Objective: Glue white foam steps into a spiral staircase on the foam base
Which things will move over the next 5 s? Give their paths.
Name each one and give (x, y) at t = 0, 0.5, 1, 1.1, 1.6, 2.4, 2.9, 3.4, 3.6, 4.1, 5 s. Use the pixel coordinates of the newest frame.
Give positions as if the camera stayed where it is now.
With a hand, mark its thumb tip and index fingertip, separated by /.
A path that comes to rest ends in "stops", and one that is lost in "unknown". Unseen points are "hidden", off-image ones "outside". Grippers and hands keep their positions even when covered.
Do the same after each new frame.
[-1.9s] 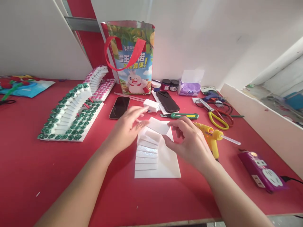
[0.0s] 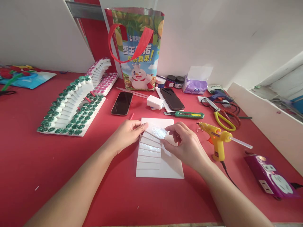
right hand: (164, 139)/(166, 132) (164, 139)/(165, 132) (164, 133)/(171, 143) (161, 134)/(169, 142) (159, 135)/(168, 139) (158, 136)/(168, 140) (161, 134)/(168, 139) stops

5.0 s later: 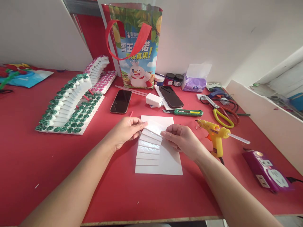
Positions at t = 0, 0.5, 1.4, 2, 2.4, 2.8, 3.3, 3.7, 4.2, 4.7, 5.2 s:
white foam step: (154, 98) (154, 98) (157, 100) (144, 92) (138, 100) (144, 105) (149, 110) (152, 114) stops
yellow hot glue gun: (216, 132) (216, 132) (216, 132) (216, 132) (217, 134) (225, 123) (197, 113) (189, 117) (190, 117) (190, 118) (187, 119)
left hand: (152, 124)/(143, 130) (143, 114)/(138, 124) (151, 101)/(156, 100) (148, 94)/(147, 91) (134, 97)/(141, 96) (140, 104)/(147, 102) (145, 109)/(151, 111) (148, 112)/(154, 115) stops
right hand: (159, 131)/(168, 136) (167, 122)/(169, 136) (177, 120)/(177, 132) (179, 131)/(192, 144) (209, 144)/(225, 154) (211, 124)/(206, 133) (187, 116)/(181, 128) (179, 122)/(176, 132) (179, 121)/(177, 133) (178, 121)/(177, 134) (176, 123)/(176, 138)

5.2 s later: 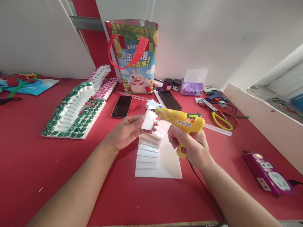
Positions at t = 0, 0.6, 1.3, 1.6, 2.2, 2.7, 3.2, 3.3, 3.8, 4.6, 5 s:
white foam step: (149, 119) (148, 116) (143, 111) (140, 108) (149, 117) (150, 118) (149, 118) (148, 117) (146, 115) (142, 111) (138, 107)
yellow hot glue gun: (183, 122) (179, 125) (175, 129) (170, 131) (187, 124) (187, 124) (186, 124) (184, 124) (180, 126) (175, 130) (170, 131)
left hand: (146, 118)/(153, 120) (145, 116)/(151, 116) (140, 112)/(146, 110) (138, 109)/(144, 106) (146, 119)/(151, 117) (145, 121)/(150, 117) (145, 120)/(152, 116) (144, 119)/(151, 115) (142, 116)/(146, 113) (139, 112)/(145, 110) (136, 108)/(141, 105)
right hand: (172, 127)/(173, 141) (169, 129)/(173, 145) (164, 133)/(172, 149) (162, 136)/(169, 151) (175, 128)/(174, 140) (174, 128)/(175, 143) (173, 128)/(175, 143) (172, 129)/(174, 144) (169, 131)/(176, 150) (165, 135)/(173, 151) (161, 136)/(171, 153)

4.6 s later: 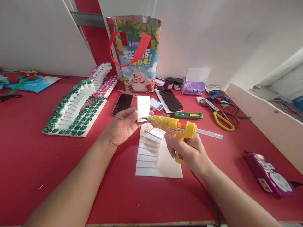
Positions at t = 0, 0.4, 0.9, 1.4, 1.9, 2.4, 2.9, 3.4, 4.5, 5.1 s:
white foam step: (143, 109) (139, 105) (137, 105) (145, 110) (162, 122) (162, 126) (161, 124) (158, 126) stops
yellow hot glue gun: (176, 129) (172, 130) (219, 123) (223, 137) stops
left hand: (141, 110)/(146, 109) (138, 107)/(142, 103) (135, 105)/(140, 104) (141, 113)/(147, 110) (157, 127)/(166, 115) (155, 128)/(169, 122) (146, 113)/(147, 119) (151, 116)/(144, 130) (153, 119)/(150, 128) (152, 118)/(147, 129)
right hand: (166, 134)/(174, 150) (162, 135)/(173, 152) (206, 124)/(202, 135) (212, 138)/(227, 153) (235, 171)/(236, 165) (171, 134)/(169, 125) (167, 134)/(172, 128) (164, 136)/(167, 129) (164, 136)/(167, 129) (165, 131)/(171, 129)

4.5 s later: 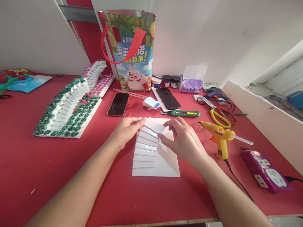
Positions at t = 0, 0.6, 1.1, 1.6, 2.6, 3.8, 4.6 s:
left hand: (149, 118)/(147, 127) (148, 117)/(144, 128) (150, 118)/(145, 128) (151, 120)/(149, 126) (149, 117)/(144, 128) (150, 116)/(147, 127) (155, 122)/(149, 118)
right hand: (161, 135)/(164, 128) (162, 130)/(168, 128) (158, 129)/(166, 135) (157, 129)/(165, 134) (157, 127)/(165, 135) (155, 127)/(168, 134) (154, 128)/(168, 135)

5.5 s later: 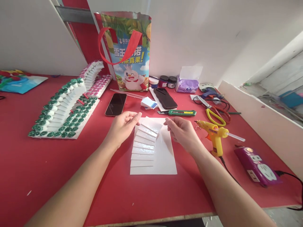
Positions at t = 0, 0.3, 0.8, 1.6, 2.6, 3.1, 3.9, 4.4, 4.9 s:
white foam step: (147, 131) (147, 131) (147, 131) (147, 131) (147, 131) (160, 149) (161, 136) stops
white foam step: (151, 125) (151, 125) (151, 125) (151, 125) (151, 125) (159, 157) (161, 145) stops
white foam base with glued steps: (153, 146) (153, 146) (155, 149) (155, 143) (141, 147) (152, 158) (154, 147) (153, 144) (153, 144)
left hand: (144, 113)/(140, 118) (139, 115)/(133, 115) (157, 166)/(137, 130) (124, 148)/(116, 129) (117, 142)/(119, 128) (129, 138)/(136, 127) (134, 110)/(131, 109) (130, 112)/(131, 113) (129, 116)/(128, 115)
right hand: (165, 118)/(165, 127) (171, 124)/(161, 119) (165, 123)/(161, 118) (178, 125)/(179, 128) (188, 124)/(179, 122) (198, 147)/(186, 150) (171, 166)/(177, 159) (167, 164)/(175, 158) (161, 166)/(173, 159)

